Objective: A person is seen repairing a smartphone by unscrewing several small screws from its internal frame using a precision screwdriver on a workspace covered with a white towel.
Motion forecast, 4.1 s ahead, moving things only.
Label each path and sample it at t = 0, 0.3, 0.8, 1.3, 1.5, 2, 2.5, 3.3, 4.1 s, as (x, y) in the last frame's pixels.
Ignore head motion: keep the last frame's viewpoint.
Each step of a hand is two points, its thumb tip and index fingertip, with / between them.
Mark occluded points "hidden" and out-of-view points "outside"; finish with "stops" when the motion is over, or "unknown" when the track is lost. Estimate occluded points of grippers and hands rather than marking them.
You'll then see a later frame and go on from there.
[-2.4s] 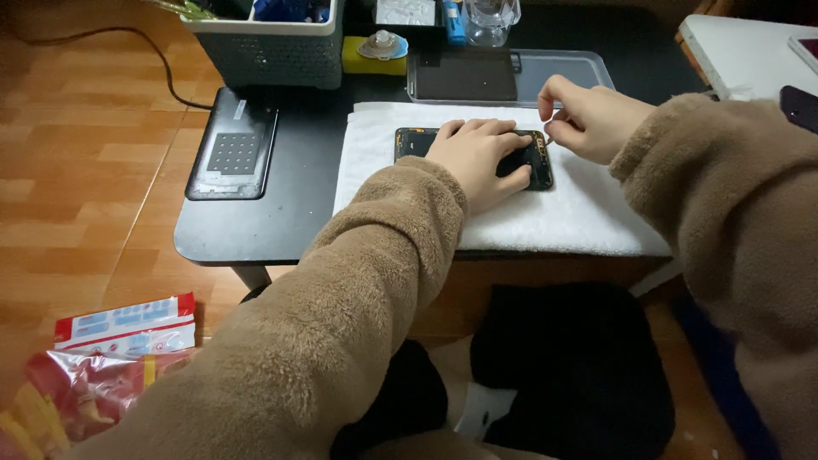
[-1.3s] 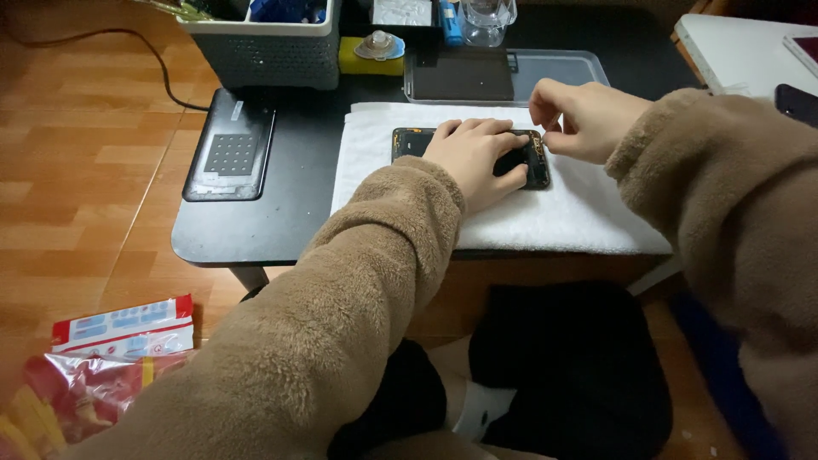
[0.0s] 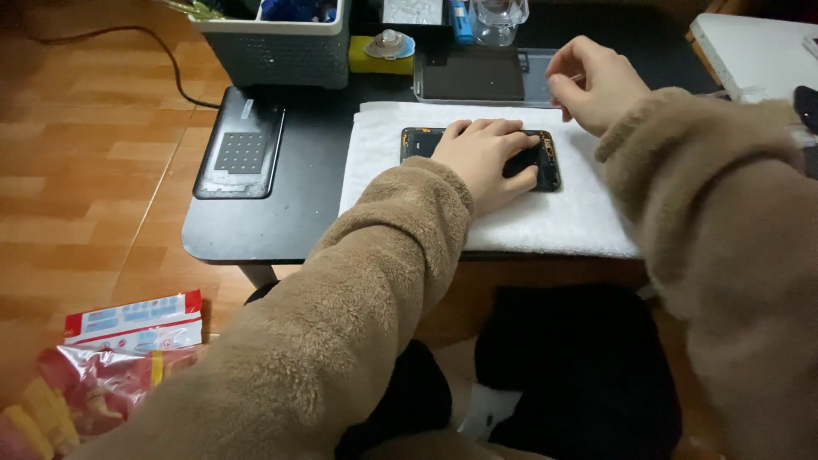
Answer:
thin silver precision screwdriver: (570, 80) (549, 84) (549, 84) (537, 88) (537, 88) (536, 88) (540, 88) (576, 137) (557, 151)
right hand: (556, 81)/(552, 80) (544, 80)/(539, 78) (546, 79)/(543, 78) (554, 92)/(520, 92) (554, 90)/(516, 94) (546, 84)/(527, 85) (554, 87)/(524, 91) (565, 131)/(564, 140) (557, 137)/(575, 153)

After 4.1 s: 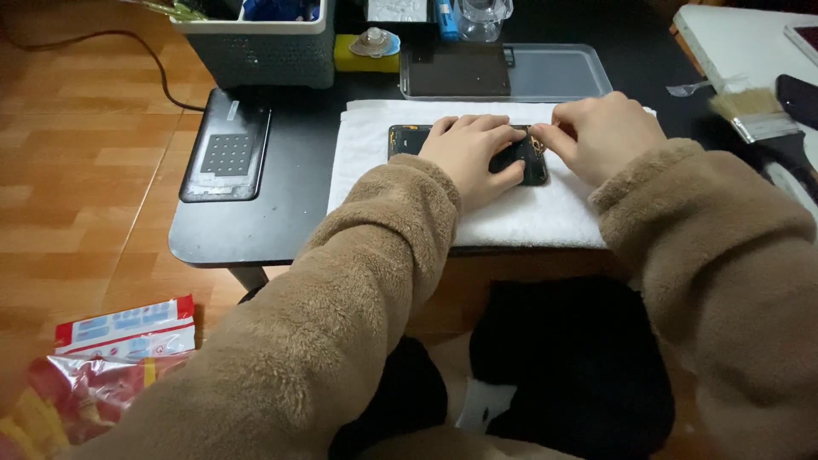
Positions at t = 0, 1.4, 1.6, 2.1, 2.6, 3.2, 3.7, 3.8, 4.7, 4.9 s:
right hand: (542, 129)/(561, 145) (543, 139)/(539, 147) (533, 125)/(534, 146) (535, 129)/(533, 130) (533, 145)/(538, 132) (546, 148)/(537, 129) (535, 145)/(535, 129) (540, 142)/(541, 134) (533, 123)/(542, 120) (536, 137)/(537, 114)

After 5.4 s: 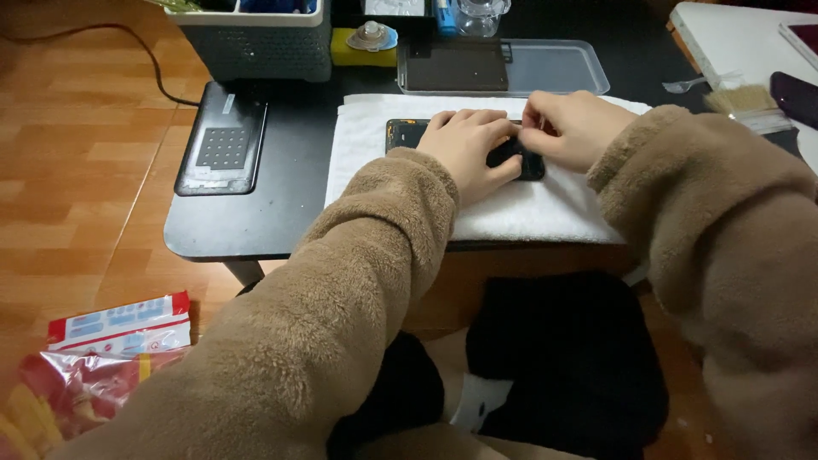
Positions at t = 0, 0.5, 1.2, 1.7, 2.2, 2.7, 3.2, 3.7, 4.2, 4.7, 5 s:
thin silver precision screwdriver: (537, 139) (539, 140) (560, 65) (528, 60) (536, 62) (534, 61) (536, 64) (538, 59) (542, 68) (534, 62) (537, 65)
right hand: (523, 131)/(531, 137) (530, 126)/(556, 130) (533, 59)/(549, 74) (509, 53)/(524, 62) (515, 60)/(528, 72) (514, 60)/(526, 73) (514, 61)/(528, 73) (516, 52)/(531, 61) (517, 62)/(533, 74) stops

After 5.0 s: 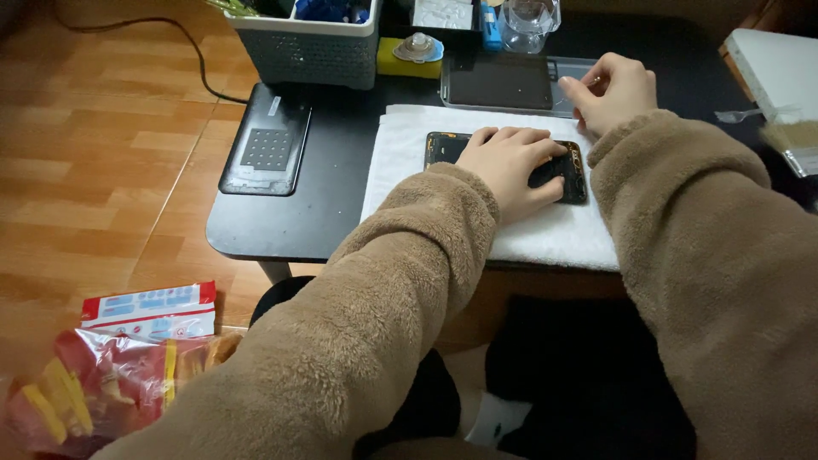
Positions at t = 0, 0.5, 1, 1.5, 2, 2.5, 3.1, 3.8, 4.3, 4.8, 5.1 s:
thin silver precision screwdriver: (587, 87) (585, 88) (614, 134) (608, 169) (602, 174) (598, 178) (586, 185) (585, 178) (584, 175) stops
left hand: (565, 179)/(566, 155) (564, 179)/(566, 152) (563, 179)/(563, 154) (528, 154)/(556, 136) (538, 160)/(551, 148) stops
right hand: (563, 81)/(577, 92) (560, 81)/(577, 96) (595, 137)/(606, 138) (591, 160)/(593, 176) (587, 156)/(608, 187) (594, 173)/(600, 180) (579, 164)/(609, 190) (590, 161)/(590, 157) (576, 157)/(583, 158) (578, 168)/(584, 155) (595, 178)/(583, 158)

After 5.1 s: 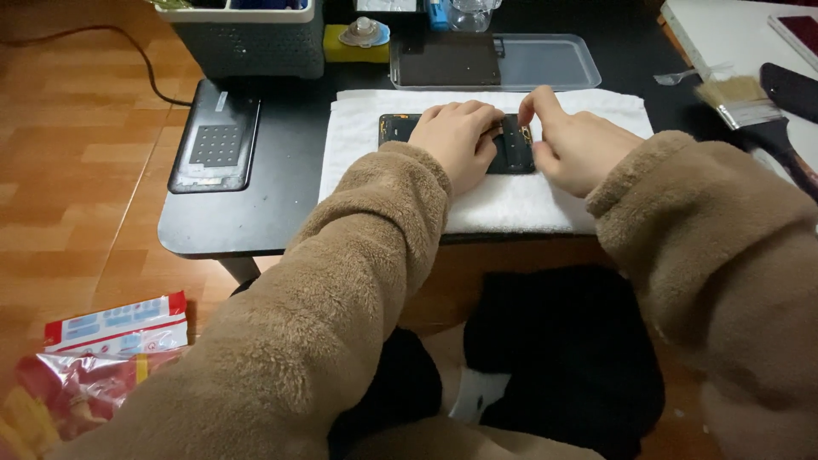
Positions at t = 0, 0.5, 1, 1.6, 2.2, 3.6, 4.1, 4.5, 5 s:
thin silver precision screwdriver: (530, 139) (529, 140) (540, 149) (544, 148) (542, 154) (556, 142) stops
right hand: (542, 145)/(529, 128) (530, 134)/(531, 126) (544, 154)/(541, 138) (544, 148)/(545, 132) (541, 142)/(543, 124) (551, 149)/(547, 151) stops

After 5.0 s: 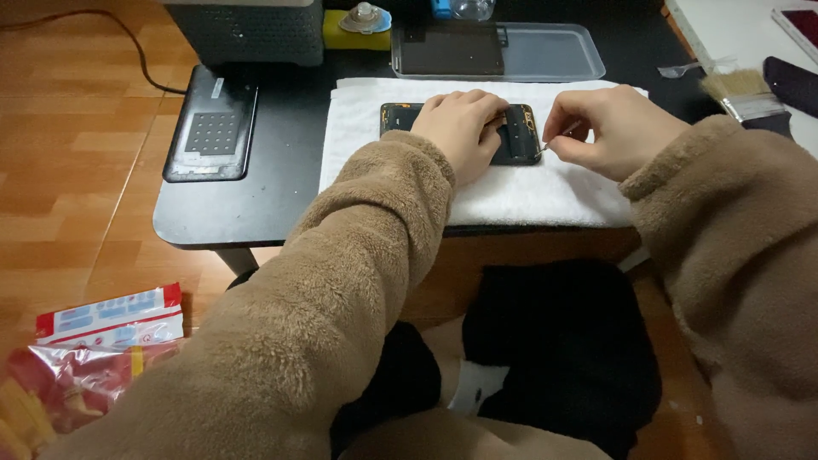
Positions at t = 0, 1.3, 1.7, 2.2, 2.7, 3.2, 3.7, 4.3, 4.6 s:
thin silver precision screwdriver: (561, 135) (565, 133) (561, 139) (568, 135) (562, 139) (563, 140) (566, 136) (545, 50) (531, 57)
right hand: (558, 143)/(552, 148) (559, 141)/(555, 144) (556, 144)/(552, 147) (567, 142)/(561, 145) (557, 146)/(554, 148) (559, 147)/(554, 151) (566, 143)/(559, 148) (536, 55)/(539, 52) (519, 64)/(519, 59)

